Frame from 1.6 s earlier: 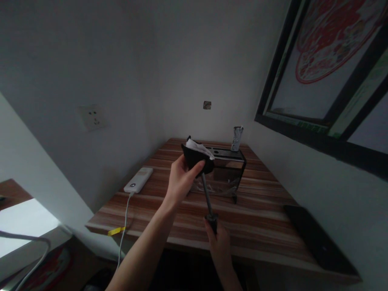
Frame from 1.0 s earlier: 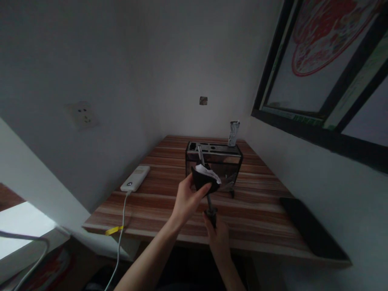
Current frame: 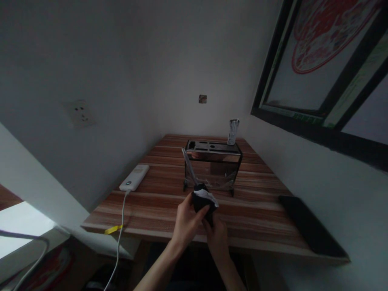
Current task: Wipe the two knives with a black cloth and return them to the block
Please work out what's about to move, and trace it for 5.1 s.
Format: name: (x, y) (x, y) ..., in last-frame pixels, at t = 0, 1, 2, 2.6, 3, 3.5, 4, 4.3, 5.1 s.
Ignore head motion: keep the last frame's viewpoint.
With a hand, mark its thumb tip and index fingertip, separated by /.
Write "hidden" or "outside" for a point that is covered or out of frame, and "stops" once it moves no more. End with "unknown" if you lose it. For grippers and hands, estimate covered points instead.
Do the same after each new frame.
black cloth with white lining: (204, 200) (192, 166) (192, 154) (202, 175) (208, 195) (207, 199) (204, 192) (197, 179) (182, 145)
slim knife with black handle: (195, 179) (200, 190) (204, 189) (206, 193) (204, 174) (201, 178) (197, 174) (202, 197) (199, 188)
left hand: (207, 205)/(204, 197) (197, 171)/(192, 162) (198, 159)/(195, 154) (206, 180)/(203, 175) (212, 199)/(208, 193) (209, 206)/(207, 196) (207, 196)/(204, 190) (201, 184)/(197, 176) (187, 148)/(185, 145)

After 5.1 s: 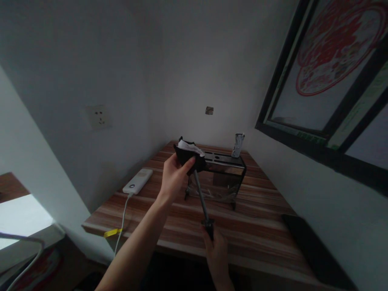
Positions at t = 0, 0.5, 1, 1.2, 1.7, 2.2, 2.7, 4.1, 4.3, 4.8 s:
black cloth with white lining: (190, 154) (192, 154) (204, 180) (205, 187) (210, 203) (213, 211) (208, 206) (190, 154) (190, 154) (190, 157)
slim knife with black handle: (201, 197) (203, 197) (207, 201) (208, 206) (207, 183) (209, 189) (202, 186) (201, 196) stops
left hand: (195, 158)/(193, 154) (198, 159)/(196, 156) (208, 185)/(205, 179) (209, 192)/(207, 186) (213, 208)/(211, 202) (215, 218)/(212, 210) (211, 212)/(209, 205) (196, 159)/(193, 153) (194, 159)/(193, 154) (195, 163)/(192, 156)

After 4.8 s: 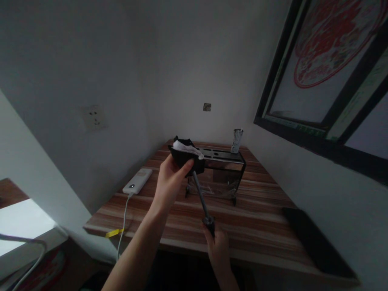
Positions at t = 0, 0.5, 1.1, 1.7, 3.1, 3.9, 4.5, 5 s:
black cloth with white lining: (188, 154) (204, 177) (211, 204) (207, 207) (186, 160) (192, 159) (207, 194) (211, 207)
slim knife with black handle: (201, 194) (208, 199) (207, 183) (200, 187) (200, 196) (204, 196) (204, 177) (205, 185)
left hand: (193, 160)/(191, 154) (209, 184)/(206, 176) (213, 211)/(210, 203) (210, 214)/(206, 205) (191, 165)/(188, 160) (197, 164)/(195, 159) (212, 200)/(208, 194) (214, 215)/(210, 205)

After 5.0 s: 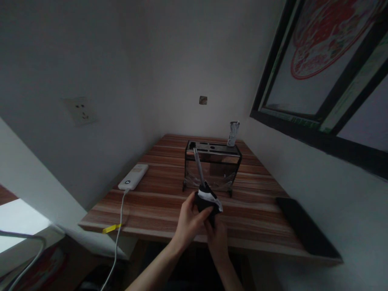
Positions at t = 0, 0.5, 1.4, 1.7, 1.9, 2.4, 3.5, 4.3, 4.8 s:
black cloth with white lining: (208, 200) (206, 199) (187, 156) (183, 147) (184, 145) (189, 150) (208, 199) (200, 181) (189, 157)
slim knife with black handle: (202, 179) (200, 177) (200, 190) (199, 187) (200, 187) (202, 188) (202, 178) (197, 165) (200, 188)
left hand: (211, 207)/(207, 198) (210, 204)/(205, 196) (193, 161)/(190, 154) (188, 150)/(186, 145) (188, 147)/(187, 142) (194, 156)/(192, 151) (210, 207)/(204, 196) (203, 187)/(199, 178) (194, 160)/(190, 152)

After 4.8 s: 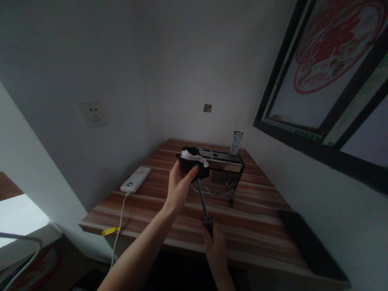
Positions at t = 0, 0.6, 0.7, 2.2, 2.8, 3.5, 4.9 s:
black cloth with white lining: (193, 163) (186, 149) (186, 149) (209, 209) (207, 206) (187, 165) (166, 163)
slim knife with black handle: (201, 195) (201, 193) (200, 193) (200, 185) (199, 185) (198, 198) (193, 196)
left hand: (197, 167)/(194, 159) (191, 151)/(190, 147) (191, 153)/(190, 148) (211, 217)/(206, 205) (209, 211)/(205, 203) (192, 171)/(188, 163) (169, 169)/(170, 165)
right hand: (202, 224)/(199, 222) (202, 225)/(200, 223) (202, 225)/(200, 223) (205, 227)/(202, 230) (204, 225)/(201, 222) stops

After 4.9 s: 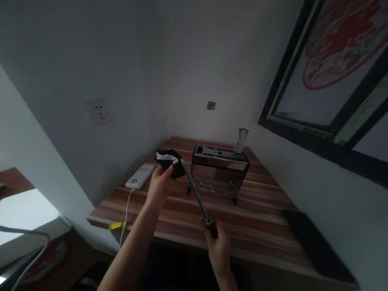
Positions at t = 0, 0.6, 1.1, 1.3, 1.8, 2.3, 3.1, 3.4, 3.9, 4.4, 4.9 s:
black cloth with white lining: (170, 161) (192, 195) (207, 204) (208, 203) (208, 200) (208, 203) (208, 203) (206, 204) (199, 190) (186, 164) (182, 157)
slim knife with black handle: (197, 193) (208, 191) (202, 189) (204, 186) (201, 181) (201, 184) (200, 184) (197, 185) (194, 183) (200, 194) (200, 192)
left hand: (174, 166)/(174, 162) (194, 203)/(193, 197) (208, 216)/(206, 208) (210, 216)/(209, 206) (212, 212)/(209, 201) (212, 212)/(208, 204) (213, 209)/(207, 200) (211, 210)/(206, 201) (205, 195)/(200, 188) (192, 169)/(187, 163) (187, 159)/(186, 155)
right hand: (204, 226)/(204, 222) (209, 226)/(206, 221) (207, 226)/(203, 220) (208, 225)/(203, 226) (205, 222)/(205, 229) (205, 224)/(202, 220) (204, 222)/(202, 221) (205, 224)/(203, 219) (204, 221)/(202, 217) (203, 222)/(202, 220) (204, 222)/(202, 222)

